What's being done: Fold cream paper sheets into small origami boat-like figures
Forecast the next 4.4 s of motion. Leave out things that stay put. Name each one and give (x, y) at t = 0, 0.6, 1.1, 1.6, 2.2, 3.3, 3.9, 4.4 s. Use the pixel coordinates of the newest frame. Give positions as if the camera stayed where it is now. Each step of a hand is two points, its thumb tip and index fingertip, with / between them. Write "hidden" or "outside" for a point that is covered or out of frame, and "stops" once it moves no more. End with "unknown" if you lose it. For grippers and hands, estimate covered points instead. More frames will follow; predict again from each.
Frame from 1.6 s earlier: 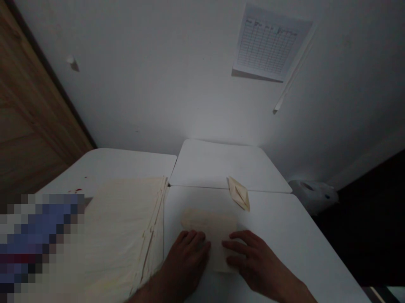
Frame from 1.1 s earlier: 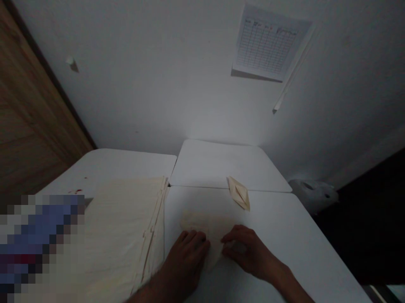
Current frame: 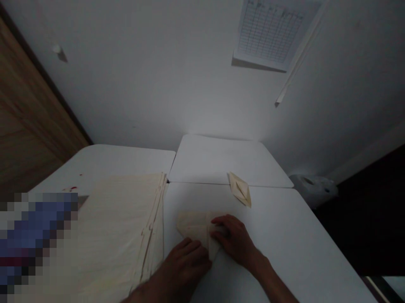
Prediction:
left hand: (204, 264)/(206, 275) (207, 256)/(206, 263) (205, 259)/(207, 262) (205, 259)/(210, 259) (205, 259)/(208, 256) (201, 263)/(208, 258) (192, 268)/(210, 256) (204, 259)/(208, 260)
right hand: (215, 234)/(213, 225) (214, 233)/(212, 223) (213, 230)/(211, 220) (213, 230)/(212, 218) (220, 228)/(216, 224) (227, 276)/(209, 269) (221, 280)/(210, 273) (230, 272)/(215, 264)

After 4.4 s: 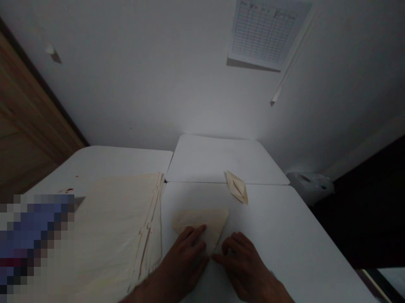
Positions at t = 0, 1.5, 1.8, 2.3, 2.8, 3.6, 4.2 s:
left hand: (202, 256)/(205, 257) (200, 257)/(205, 255) (201, 255)/(207, 256) (201, 254)/(205, 255) (192, 244)/(205, 248) (186, 224)/(195, 215) (185, 226)/(195, 215)
right hand: (227, 268)/(212, 260) (235, 228)/(231, 220) (225, 248)/(213, 236) (233, 228)/(228, 220) (218, 225)/(215, 229) (214, 225)/(209, 212) (214, 226)/(207, 211)

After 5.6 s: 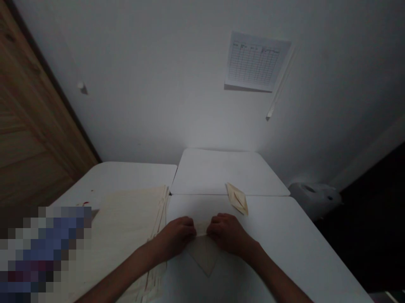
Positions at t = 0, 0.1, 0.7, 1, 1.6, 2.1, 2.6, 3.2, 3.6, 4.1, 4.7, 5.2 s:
cream paper sheet: (204, 245) (204, 245) (202, 245) (201, 245) (200, 245) (198, 245) (196, 241) (194, 242) (201, 245) (207, 244) (200, 243) (203, 243)
left hand: (191, 235)/(193, 242) (190, 236)/(192, 243) (185, 246)/(193, 242) (176, 243)/(186, 242) (178, 245)/(185, 243) (177, 253)/(183, 244) (170, 257)/(188, 244) (173, 263)/(188, 245) (172, 263)/(188, 245) (171, 265)/(188, 244) (174, 262)/(189, 244) (195, 266)/(202, 244)
right hand: (211, 234)/(210, 236) (211, 234)/(211, 237) (211, 242)/(208, 239) (213, 242)/(208, 237) (211, 243)/(204, 235) (214, 254)/(204, 236) (203, 245)/(200, 241) (205, 249)/(195, 237) (219, 246)/(210, 234) (238, 242)/(231, 231) (213, 253)/(203, 242) (215, 253)/(205, 243)

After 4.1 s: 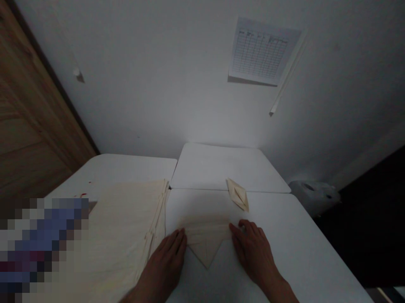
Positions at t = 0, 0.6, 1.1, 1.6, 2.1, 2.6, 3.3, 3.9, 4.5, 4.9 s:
cream paper sheet: (206, 239) (199, 238) (203, 238) (203, 239) (205, 239) (204, 237) (204, 237) (206, 215) (206, 240) (209, 237)
left hand: (170, 258)/(187, 238) (172, 256)/(188, 238) (193, 260)/(201, 239) (193, 263)/(191, 237) (189, 260)/(190, 238) (182, 230)/(186, 237) (181, 228)/(185, 225) (182, 215)/(189, 211) (175, 256)/(189, 245) (178, 254)/(188, 253)
right hand: (238, 237)/(230, 226) (212, 247)/(202, 237) (214, 247)/(204, 238) (224, 243)/(215, 232) (233, 243)/(225, 229) (221, 231)/(224, 230) (220, 231)/(221, 226) (231, 214)/(225, 215) (234, 249)/(224, 247) (239, 248)/(231, 247)

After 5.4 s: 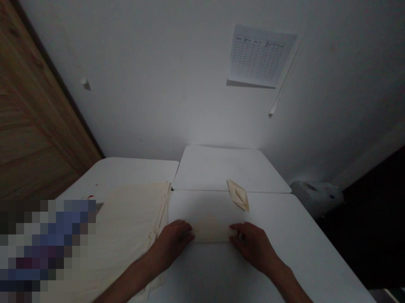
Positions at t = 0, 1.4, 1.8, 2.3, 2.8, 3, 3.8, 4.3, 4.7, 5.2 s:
left hand: (191, 235)/(191, 237) (187, 241)/(202, 237) (195, 250)/(207, 243) (196, 243)/(206, 240) (202, 239)/(206, 233) stops
right hand: (234, 237)/(230, 229) (223, 238)/(219, 226) (223, 238)/(218, 225) (222, 238)/(218, 225) (222, 237)/(217, 225) (223, 237)/(218, 226) (223, 236)/(217, 225) (217, 246)/(210, 243) (238, 247)/(225, 243) (243, 245)/(231, 237)

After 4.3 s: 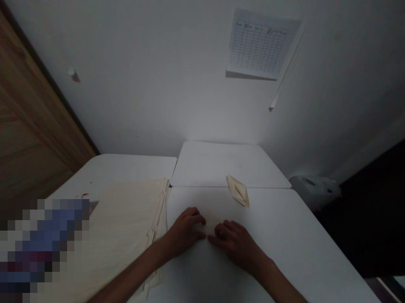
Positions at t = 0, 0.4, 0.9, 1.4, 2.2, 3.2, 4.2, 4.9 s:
left hand: (202, 235)/(206, 227) (202, 235)/(206, 227) (201, 235)/(206, 227) (195, 236)/(200, 224) (186, 234)/(194, 220) (188, 259)/(201, 239) (191, 256)/(201, 237) (187, 251)/(191, 239)
right hand: (217, 243)/(210, 239) (238, 242)/(226, 239) (243, 240)/(231, 233) (218, 240)/(216, 242) (210, 234)/(208, 239) (218, 249)/(209, 237) (219, 246)/(210, 237) (225, 235)/(218, 233)

